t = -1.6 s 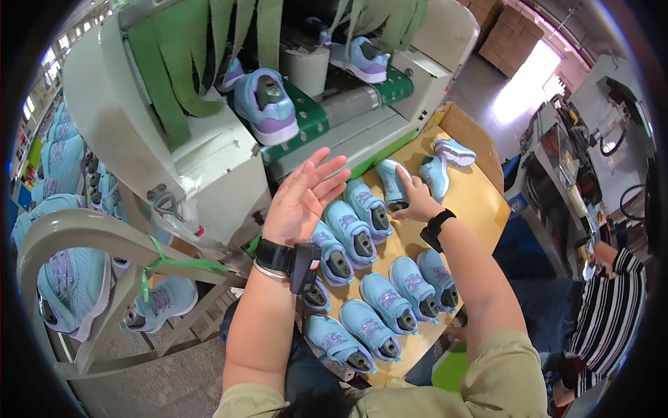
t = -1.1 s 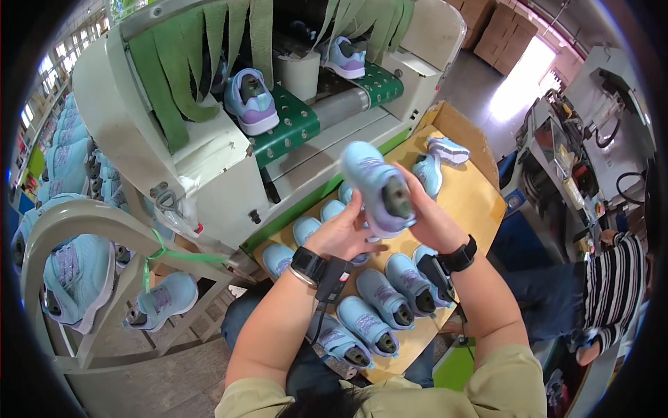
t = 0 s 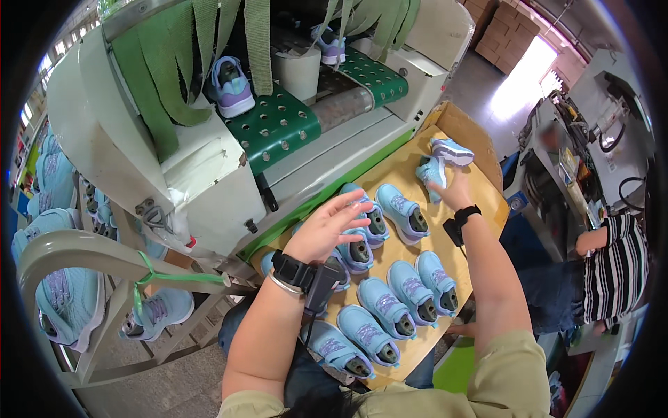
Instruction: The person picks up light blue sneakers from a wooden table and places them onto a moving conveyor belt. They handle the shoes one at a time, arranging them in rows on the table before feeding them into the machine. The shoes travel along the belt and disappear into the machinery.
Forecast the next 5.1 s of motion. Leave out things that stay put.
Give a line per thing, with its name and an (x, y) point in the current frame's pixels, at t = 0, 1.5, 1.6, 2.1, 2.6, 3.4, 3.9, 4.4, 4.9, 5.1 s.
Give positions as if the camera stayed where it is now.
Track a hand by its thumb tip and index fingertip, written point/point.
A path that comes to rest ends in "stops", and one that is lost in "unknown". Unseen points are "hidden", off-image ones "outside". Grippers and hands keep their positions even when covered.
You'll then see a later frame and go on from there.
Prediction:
light blue sneaker: (402, 212) (402, 212) (402, 212) (402, 212) (402, 212) (375, 60) (368, 56) stops
light blue sneaker: (432, 176) (441, 156) (441, 156) (441, 166) (374, 172) (296, 92) stops
light blue sneaker: hidden hidden hidden hidden hidden (547, 180) (547, 180) (409, 180) (359, 159) (310, 150)
light blue sneaker: (436, 282) (436, 282) (436, 282) (436, 282) (436, 282) (436, 282) (436, 282) (436, 282) (453, 268) (454, 264)
left hand: (357, 204)/(363, 194) (345, 211)/(351, 205) (344, 211)/(350, 204) (351, 204)/(362, 205) (307, 178)/(359, 177) (272, 160)/(309, 148) (295, 178)/(322, 166) (338, 193)/(371, 210) (279, 164)/(316, 146) (276, 163)/(306, 143)
right hand: (433, 184)/(453, 165) (472, 220)/(476, 214) (466, 194)/(475, 183) (442, 173)/(446, 186) (412, 204)/(419, 163) (374, 89)/(381, 49) (405, 185)/(418, 153) (416, 215)/(422, 177) (458, 270)/(465, 252) (454, 288)/(467, 257)

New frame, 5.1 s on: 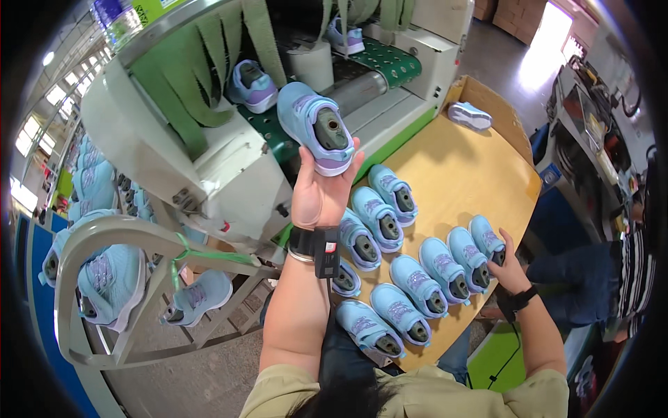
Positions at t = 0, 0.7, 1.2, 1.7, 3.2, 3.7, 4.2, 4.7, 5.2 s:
light blue sneaker: (315, 127) (281, 103) (276, 81) (276, 81) (276, 81) (276, 81) (276, 81) hidden hidden
light blue sneaker: (487, 239) (376, 48) (362, 35) (362, 35) (362, 35) (362, 35) (362, 35) hidden hidden
left hand: (300, 148)/(327, 128) (296, 146)/(324, 127) (381, 183)/(389, 175) (394, 200)/(397, 195) (314, 162)/(337, 143) (309, 164)/(333, 145) (373, 184)/(381, 179) stops
right hand: (489, 264)/(501, 232) (395, 75)/(398, 35) (425, 189)/(422, 148) (448, 273)/(453, 253) (450, 270)/(454, 250) (449, 271)/(454, 251) (449, 270)/(454, 251) (448, 267)/(454, 250) (420, 178)/(438, 155)

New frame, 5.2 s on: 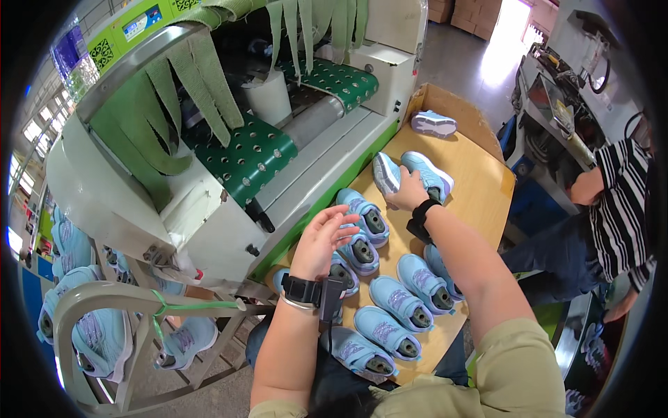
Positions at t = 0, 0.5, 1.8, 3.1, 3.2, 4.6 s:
light blue sneaker: (387, 175) (408, 204) (248, 174) (187, 151) stops
light blue sneaker: (428, 175) (425, 175) (408, 181) (286, 70) stops
light blue sneaker: hidden hidden hidden (425, 161) (425, 161) (392, 209)
left hand: (338, 213)/(346, 207) (343, 216)/(350, 211) (255, 190)/(282, 162) (357, 221)/(364, 216) (358, 221)/(365, 216) (346, 217)/(353, 212)
right hand: (389, 196)/(404, 170) (435, 183)/(433, 151) (427, 185)/(428, 158) (425, 155)/(431, 135) (429, 148)/(436, 131) (426, 288)/(433, 266)

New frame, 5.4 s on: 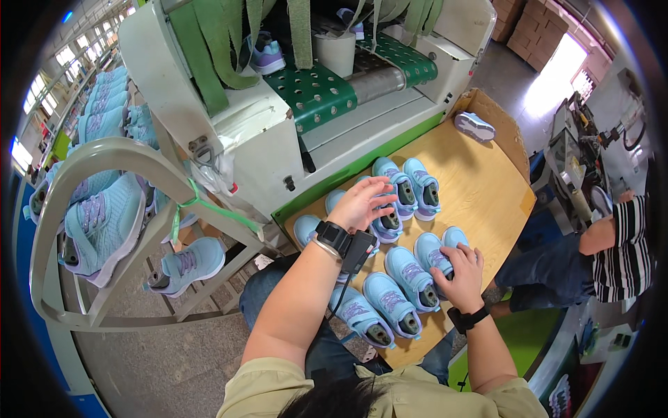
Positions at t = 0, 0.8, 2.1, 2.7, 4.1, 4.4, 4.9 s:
left hand: (381, 182)/(388, 180) (380, 183)/(387, 181) (372, 180)/(379, 178) (373, 181)/(380, 180) (407, 233)/(412, 212) (401, 223)/(401, 205) (391, 202)/(388, 189)
right hand: (435, 271)/(446, 253) (434, 271)/(445, 252) (430, 270)/(441, 251) (430, 270)/(442, 252) (435, 272)/(445, 252) (448, 259)/(451, 245) (459, 194)/(461, 173)

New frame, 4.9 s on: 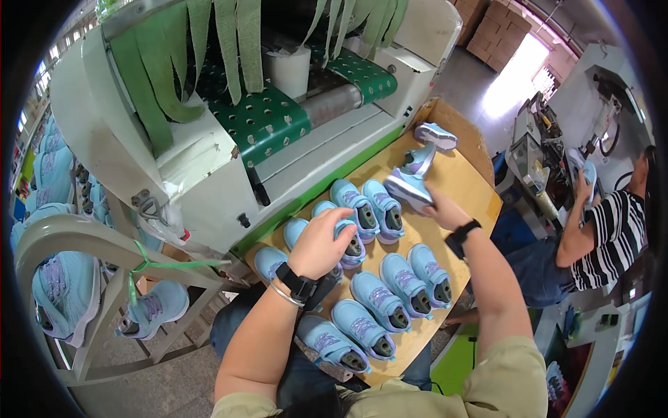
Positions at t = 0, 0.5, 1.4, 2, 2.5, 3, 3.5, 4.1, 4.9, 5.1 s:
light blue sneaker: (409, 191) (452, 233) (450, 262) (452, 264) (452, 264) (452, 264) (450, 261) (387, 39) (331, 46) (331, 46)
light blue sneaker: (584, 176) (584, 176) (584, 176) (424, 166) (425, 178) (424, 201) (370, 157) (279, 106) (245, 92) (245, 92)
light blue sneaker: hidden hidden hidden hidden hidden hidden hidden (562, 243) (418, 182) (428, 194)
left hand: (354, 229)/(350, 215) (352, 223)/(347, 210) (344, 229)/(340, 216) (345, 227)/(339, 215) (349, 227)/(344, 213) (361, 214)/(363, 204) (288, 157)/(345, 146) (247, 147)/(282, 126) (287, 162)/(315, 149) (288, 163)/(312, 149)
right hand: (426, 208)/(427, 185) (445, 231)/(451, 217) (455, 288)/(458, 252) (430, 185)/(436, 154) (422, 190)/(435, 164) (419, 207)/(431, 189) (452, 280)/(459, 253) (385, 59)/(407, 31) (413, 177)/(414, 157) (416, 218)/(420, 195)

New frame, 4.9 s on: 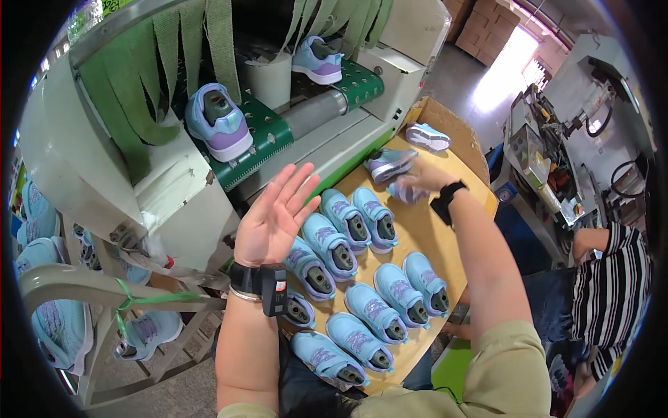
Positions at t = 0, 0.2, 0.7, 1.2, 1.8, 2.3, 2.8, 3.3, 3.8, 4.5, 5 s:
light blue sneaker: (389, 163) (389, 163) (389, 163) (381, 165) (397, 154) (237, 144) (219, 118) stops
light blue sneaker: (407, 191) (419, 202) (453, 228) (404, 224) (404, 224) (409, 218) (334, 63) (318, 57) stops
light blue sneaker: hidden hidden (587, 181) (587, 181) (587, 181) (587, 181) (587, 181) (426, 215) (394, 211) (401, 216) (401, 216)
left hand: (268, 182)/(298, 165) (270, 182)/(295, 165) (285, 190)/(311, 174) (284, 192)/(308, 175) (332, 202)/(359, 207) (230, 165)/(272, 150) (253, 179)/(282, 159) (270, 190)/(297, 170) (292, 197)/(312, 179) (347, 232)/(355, 229) (345, 233)/(354, 227)
right hand: (402, 184)/(403, 162) (407, 225)/(411, 201) (443, 231)/(464, 212) (394, 166)/(386, 147) (400, 181)/(431, 120) (414, 232)/(419, 199) (357, 95)/(350, 54) (414, 217)/(421, 199) (394, 228)/(399, 193) (394, 298)/(401, 283) (394, 296)/(401, 282)

